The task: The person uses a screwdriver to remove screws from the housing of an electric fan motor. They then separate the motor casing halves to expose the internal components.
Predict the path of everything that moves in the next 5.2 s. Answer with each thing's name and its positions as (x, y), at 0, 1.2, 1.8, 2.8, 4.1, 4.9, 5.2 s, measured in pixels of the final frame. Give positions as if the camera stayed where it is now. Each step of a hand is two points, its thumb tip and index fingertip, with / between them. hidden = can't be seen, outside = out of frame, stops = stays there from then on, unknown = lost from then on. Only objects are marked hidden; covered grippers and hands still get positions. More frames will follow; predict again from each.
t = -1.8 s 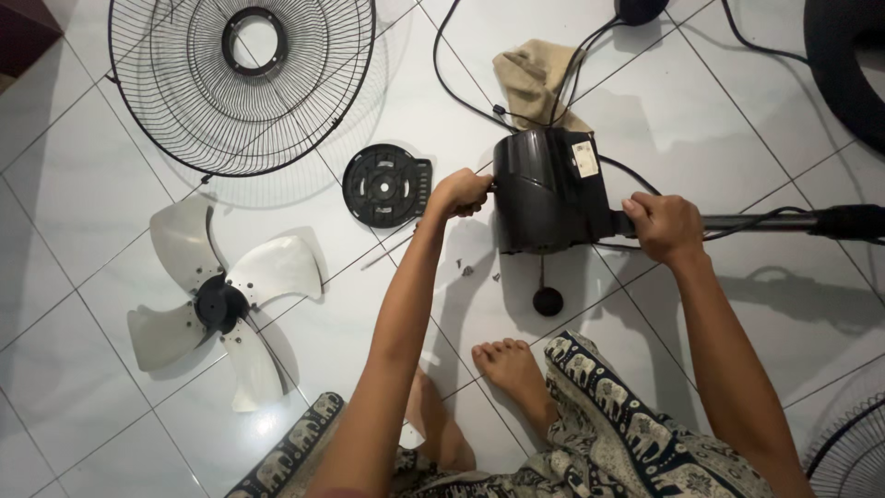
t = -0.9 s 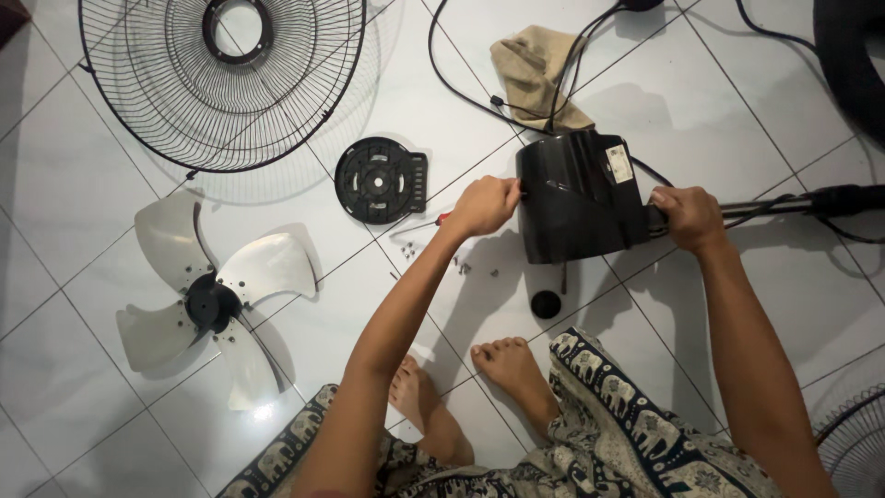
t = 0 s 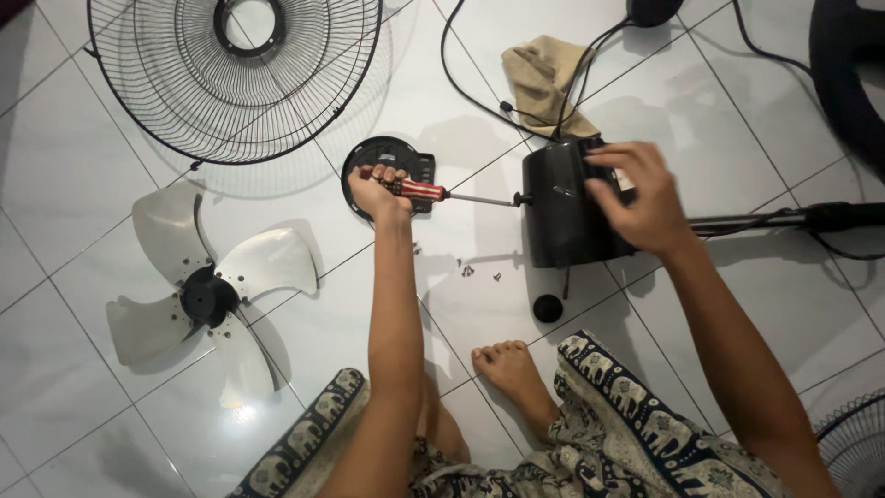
black fan motor housing on pole: (578, 202) (580, 207) (585, 203) (586, 200) (582, 197) (589, 208) (602, 214)
red striped screwdriver: (431, 192) (446, 203) (445, 200) (447, 201) (437, 203) (488, 205) (521, 225)
left hand: (356, 170)/(369, 172) (399, 192)/(407, 200) (415, 183)/(423, 198) (401, 170)/(409, 182) (407, 175)/(412, 190) (402, 164)/(410, 178) (419, 184)/(420, 179)
right hand: (596, 185)/(597, 163) (532, 218)/(530, 199) (524, 216)/(527, 198) (525, 208)/(529, 198) (520, 212)/(524, 196) (517, 211)/(527, 207) (529, 215)/(538, 202)

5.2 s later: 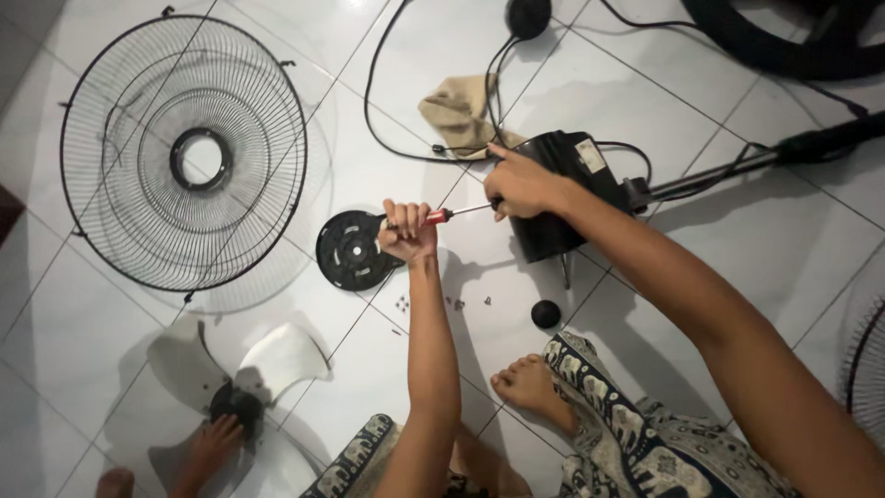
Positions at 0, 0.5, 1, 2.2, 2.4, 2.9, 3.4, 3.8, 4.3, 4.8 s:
black fan motor housing on pole: (564, 194) (568, 190) (562, 198) (629, 203) (674, 213) (678, 228) stops
red striped screwdriver: (438, 216) (438, 217) (441, 220) (497, 224) (542, 243) (580, 265) (554, 254) (533, 255) (532, 262) (520, 250)
small black oscillation knob: (496, 205) (497, 207) (498, 208) (559, 213) (603, 226) (644, 241) (621, 236) (589, 229) (587, 240) (582, 233)
left hand: (393, 230)/(393, 226) (386, 213)/(395, 216) (388, 232)/(391, 229) (450, 209)/(458, 214) (520, 237)/(514, 250) (583, 248)/(584, 266) (623, 231)/(603, 240) (598, 224)/(584, 233) (597, 229)/(588, 244) (594, 222)/(586, 237)
right hand: (501, 220)/(503, 206) (496, 210)/(501, 207) (500, 216)/(494, 208) (557, 222)/(561, 211) (604, 233)/(606, 222) (578, 294)/(556, 280) (524, 270)/(522, 249) (502, 274)/(498, 259) (490, 262)/(487, 261) (488, 233)/(483, 253)

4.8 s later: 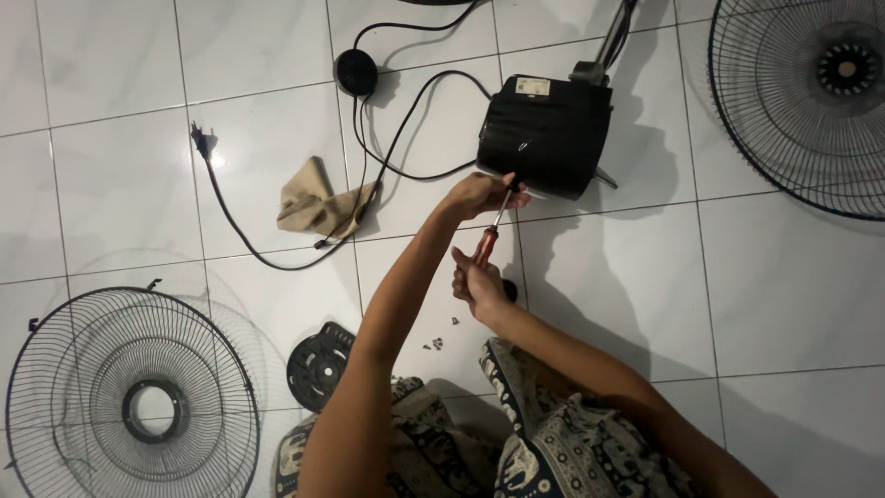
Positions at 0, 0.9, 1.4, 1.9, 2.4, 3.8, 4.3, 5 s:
red striped screwdriver: (488, 239) (487, 238) (500, 246) (508, 221) (508, 219) (511, 223) (509, 212) (515, 209)
small black oscillation knob: (514, 185) (503, 171) hidden hidden hidden hidden hidden hidden
left hand: (512, 171)/(521, 185) (515, 168)/(515, 181) (531, 169)/(524, 178) (551, 159)/(547, 166) (549, 154)/(545, 160) (551, 150)/(546, 158) (549, 147)/(541, 158) (551, 154)/(549, 160)
right hand: (455, 251)/(467, 268) (464, 263)/(474, 268) (493, 251)/(484, 250) (516, 226)/(494, 231) (517, 229)/(498, 228) (514, 257)/(503, 243) (509, 241)/(489, 236) (503, 250)/(488, 230)

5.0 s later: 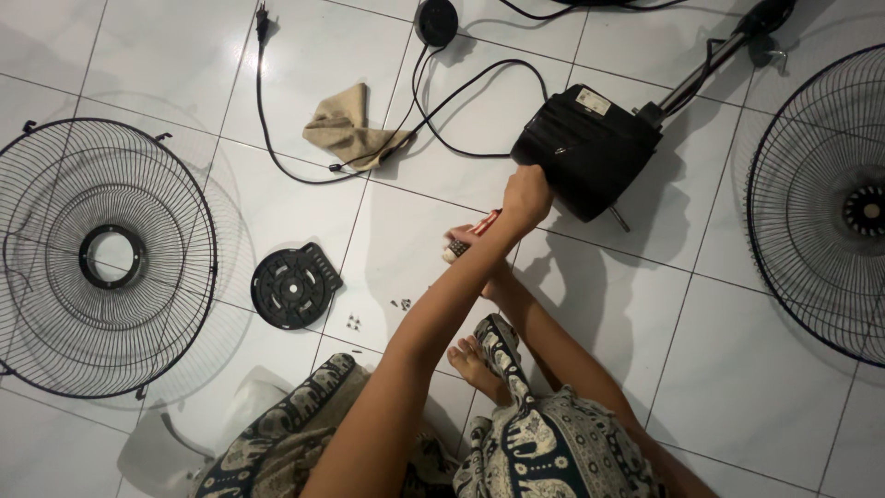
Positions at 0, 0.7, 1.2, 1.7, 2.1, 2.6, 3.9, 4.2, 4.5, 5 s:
black fan motor housing on pole: (586, 151) (586, 151) (586, 151) (586, 151) (586, 151) (586, 151) (582, 166) (575, 163) (567, 176) (562, 172)
red striped screwdriver: (484, 225) (484, 227) (484, 229) (485, 231) (485, 231) (486, 233) (491, 232) (486, 232) (479, 237) (476, 247)
left hand: (543, 187)/(539, 192) (539, 188)/(541, 192) (537, 192)/(540, 195) (537, 189)/(541, 194) (537, 188)/(541, 192) (538, 189)/(540, 192) (491, 265)/(462, 241) (472, 248)/(470, 256) (458, 239)/(470, 255) (472, 255)/(456, 261)
right hand: (455, 258)/(450, 233) (461, 247)/(448, 229) (467, 244)/(456, 236) (482, 247)/(459, 245) (481, 249)/(460, 238) (486, 238)/(470, 233) (522, 209)/(515, 170) (526, 201)/(512, 180) (531, 207)/(519, 197) (525, 213)/(520, 211)

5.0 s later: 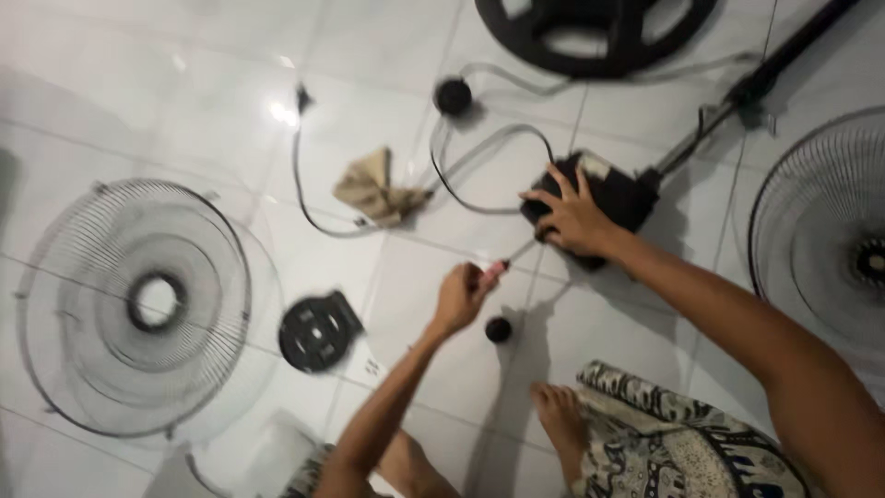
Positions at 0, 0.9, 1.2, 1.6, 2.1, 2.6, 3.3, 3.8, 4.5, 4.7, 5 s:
black fan motor housing on pole: (589, 205) (588, 206) (588, 209) (589, 208) (587, 208) (574, 210) (583, 207) (557, 226) (559, 237) (565, 226) (573, 214)
red striped screwdriver: (495, 271) (494, 286) (489, 276) (489, 286) (429, 291) (450, 293) (433, 296) stops
small black oscillation knob: hidden (533, 240) (532, 241) (533, 241) (530, 238) (528, 238) (528, 237) (507, 255) (508, 266) (515, 264) (523, 260)
left hand: (494, 278)/(477, 283) (490, 273)/(492, 297) (489, 284)/(473, 275) (480, 269)/(489, 292) (424, 295)/(423, 291) (452, 293)/(439, 272) (525, 228)/(532, 244) (498, 247)/(507, 264) (496, 259)/(510, 269) (503, 255)/(515, 259) (510, 252)/(523, 249)
right hand: (545, 241)/(541, 239) (537, 239)/(534, 239) (534, 239)/(535, 238) (536, 241)/(534, 239) (537, 239)/(535, 237) (586, 212)/(595, 189) (641, 199)/(633, 207) (663, 206)/(645, 222) (681, 142)/(680, 167) (703, 125)/(701, 160) (695, 107)/(705, 145)

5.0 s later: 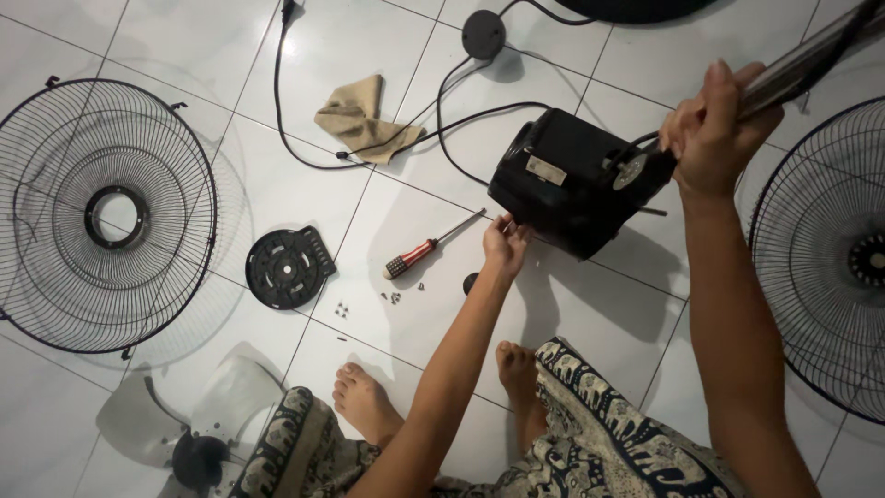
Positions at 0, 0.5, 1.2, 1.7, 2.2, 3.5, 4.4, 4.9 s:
black fan motor housing on pole: (567, 181) (565, 178) (487, 243) (430, 248) (423, 223) (388, 131) stops
red striped screwdriver: (423, 249) (423, 249) (423, 249) (423, 249) (423, 249) (423, 249) (460, 234) (501, 272)
small black oscillation knob: (512, 225) (513, 229) hidden hidden (417, 298) (333, 126) (421, 173) (441, 169)
left hand: (500, 216)/(513, 214) (500, 212)/(516, 206) (479, 292)/(488, 291) (459, 296)/(463, 318) (427, 266)/(435, 286) (322, 102)/(400, 81) (421, 160)/(454, 167) (441, 150)/(481, 153)
right hand: (716, 69)/(719, 116) (699, 68)/(707, 103) (489, 71)/(511, 104) (369, 111)/(392, 120) (356, 108)/(369, 123) (460, 101)/(412, 88) (406, 287)/(414, 289) (488, 287)/(485, 283)

